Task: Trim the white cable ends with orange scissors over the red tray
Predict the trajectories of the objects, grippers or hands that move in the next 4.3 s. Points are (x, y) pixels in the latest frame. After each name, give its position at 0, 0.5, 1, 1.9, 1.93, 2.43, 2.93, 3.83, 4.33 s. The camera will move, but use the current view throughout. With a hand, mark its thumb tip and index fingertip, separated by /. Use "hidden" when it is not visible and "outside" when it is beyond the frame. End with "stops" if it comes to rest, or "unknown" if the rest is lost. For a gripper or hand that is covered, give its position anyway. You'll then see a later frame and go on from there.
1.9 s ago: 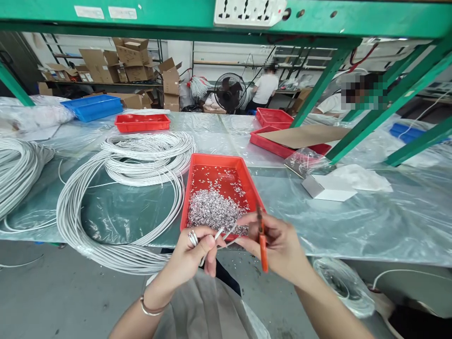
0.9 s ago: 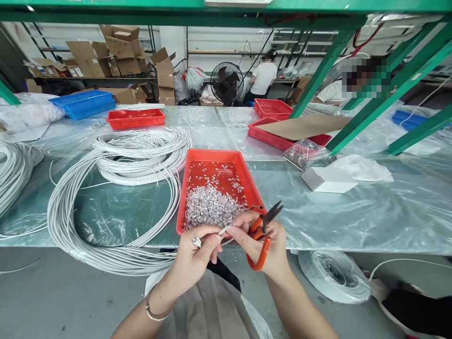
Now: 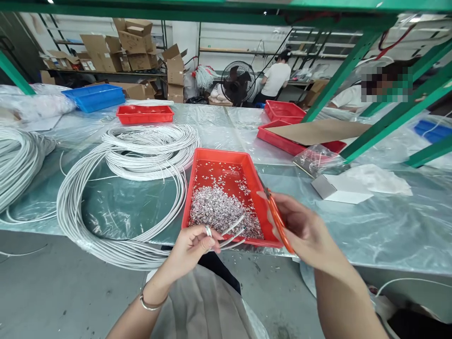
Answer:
orange-handled scissors: (275, 213) (247, 262) (251, 266) (253, 233) (253, 232) (255, 236) (254, 237) (250, 240) (252, 248)
left hand: (219, 239)/(221, 241) (221, 244)/(214, 247) (215, 262)/(213, 274) (227, 242)/(224, 246) (227, 245)/(224, 252) (226, 243)/(222, 251) (226, 240)/(219, 245) (224, 235)/(221, 241) (229, 240)/(220, 244)
right hand: (267, 224)/(259, 196) (253, 274)/(235, 243) (258, 275)/(237, 264) (227, 239)/(228, 248) (228, 240)/(228, 249) (223, 243)/(224, 242) (222, 239)/(221, 243) (220, 236)/(219, 241) unknown

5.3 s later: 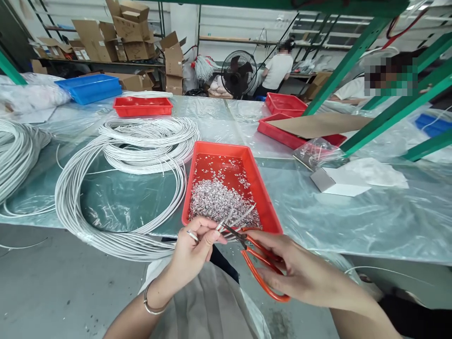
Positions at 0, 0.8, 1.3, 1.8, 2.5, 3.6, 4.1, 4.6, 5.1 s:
orange-handled scissors: (254, 252) (255, 251) (255, 246) (260, 249) (271, 229) (252, 251) (253, 252) (261, 253) (266, 253)
left hand: (217, 229)/(216, 231) (221, 238)/(222, 255) (225, 236)/(229, 249) (229, 236)/(232, 247) (226, 234)/(233, 236) (222, 234)/(221, 233) (216, 249)/(209, 256) (231, 240)/(230, 250) (234, 242)/(230, 245)
right hand: (255, 268)/(242, 251) (249, 255)/(243, 251) (227, 237)/(231, 239) (229, 238)/(234, 244) (244, 240)/(249, 243) (252, 262)/(242, 250) (253, 256)/(241, 251) (229, 244)/(231, 246) (235, 243)/(238, 248)

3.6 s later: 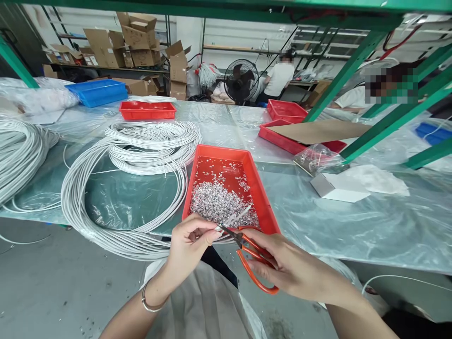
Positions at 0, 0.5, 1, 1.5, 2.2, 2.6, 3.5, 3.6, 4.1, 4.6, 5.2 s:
orange-handled scissors: (249, 250) (249, 250) (256, 250) (262, 251) (262, 195) (288, 212) (290, 257) (271, 253) (264, 243) (263, 239) (263, 229)
coiled bundle of white cables with loose ends: (102, 239) (103, 241) (107, 240) (107, 240) (105, 237) (106, 239) (76, 258) (75, 258) (94, 242) (103, 230) (110, 224)
left hand: (220, 232)/(219, 231) (214, 245)/(207, 253) (228, 237)/(227, 247) (231, 239)/(227, 243) (236, 256)/(228, 214) (220, 282)/(230, 256) (191, 215)/(204, 219) (210, 217)/(217, 218) (229, 223)/(224, 226) (231, 225)/(224, 225) (234, 226)/(236, 235)
right hand: (249, 259)/(239, 248) (250, 254)/(238, 248) (227, 241)/(229, 243) (232, 240)/(235, 245) (258, 198)/(253, 193) (283, 217)/(277, 204) (292, 279)/(273, 230) (274, 277)/(261, 230) (263, 254)/(251, 228) (266, 246)/(249, 226) (242, 226)/(247, 234)

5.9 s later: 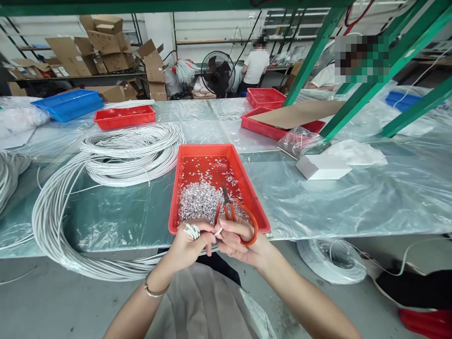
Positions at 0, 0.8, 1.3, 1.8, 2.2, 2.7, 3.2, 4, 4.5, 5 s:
orange-handled scissors: (232, 215) (234, 210) (238, 213) (237, 218) (242, 204) (227, 220) (228, 237) (229, 221) (225, 225) (219, 209)
coiled bundle of white cables with loose ends: (72, 259) (71, 262) (69, 264) (66, 265) (66, 266) (66, 265) stops
left hand: (216, 234)/(217, 240) (210, 225)/(210, 229) (210, 228)/(209, 231) (212, 227)/(209, 232) (206, 230)/(210, 239) (201, 218)/(204, 219) (204, 222)/(206, 226) (203, 228)/(204, 238) (203, 226)/(207, 227) (199, 223)/(203, 226)
right hand: (219, 219)/(228, 240) (215, 215)/(228, 230) (211, 220)/(211, 227) (207, 224)/(209, 226) (214, 208)/(215, 212) (219, 238)/(216, 211) (226, 245)/(221, 230) (201, 226)/(205, 226) (213, 225)/(206, 229) (208, 215)/(209, 201)

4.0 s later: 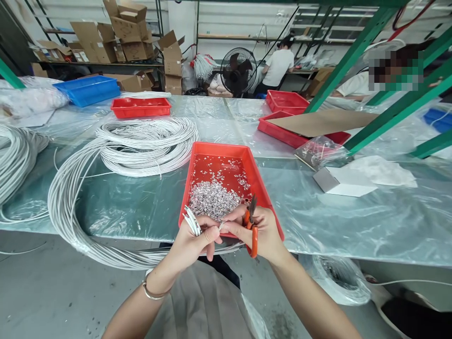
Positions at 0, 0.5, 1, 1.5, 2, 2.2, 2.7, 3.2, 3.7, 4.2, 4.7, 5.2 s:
orange-handled scissors: (251, 225) (242, 228) (239, 211) (230, 202) (265, 246) (266, 263) (263, 265) (278, 231) (257, 280) (261, 242) (253, 266) (245, 281)
left hand: (222, 228)/(218, 239) (218, 226)/(221, 227) (216, 223)/(217, 225) (222, 229)/(221, 234) (214, 234)/(219, 247) (213, 239)/(224, 257) (215, 243)/(225, 263) (211, 238)/(219, 252) (211, 239)/(218, 251) (211, 236)/(218, 250) (212, 231)/(212, 234) (209, 238)/(212, 241)
right hand: (219, 227)/(223, 227) (229, 226)/(222, 230) (227, 216)/(228, 201) (222, 216)/(220, 204) (258, 252)/(244, 238) (263, 271)/(238, 256) (259, 270)/(247, 265) (264, 234)/(255, 216) (256, 290)/(241, 271) (260, 238)/(253, 230) (251, 283)/(233, 251) (257, 308)/(234, 274)

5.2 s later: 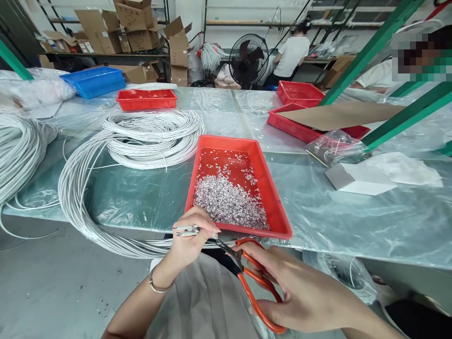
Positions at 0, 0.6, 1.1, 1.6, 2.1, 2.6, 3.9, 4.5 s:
orange-handled scissors: (251, 274) (256, 277) (274, 256) (271, 244) (266, 239) (267, 237) (262, 275) (270, 275)
coiled bundle of white cables with loose ends: (92, 232) (93, 229) (95, 229) (98, 225) (102, 223) (99, 227) stops
left hand: (216, 230)/(219, 234) (216, 238)/(224, 243) (223, 238)/(231, 242) (228, 236)/(241, 239) (230, 234)/(241, 240) (225, 233)/(235, 242) (221, 232)/(229, 242) (223, 234)/(232, 250)
right hand: (263, 300)/(240, 266) (269, 300)/(238, 264) (255, 249)/(244, 242) (247, 248)/(247, 254) (244, 248)/(248, 252) (259, 256)/(253, 232) (260, 287)/(258, 278) (280, 289)/(266, 274)

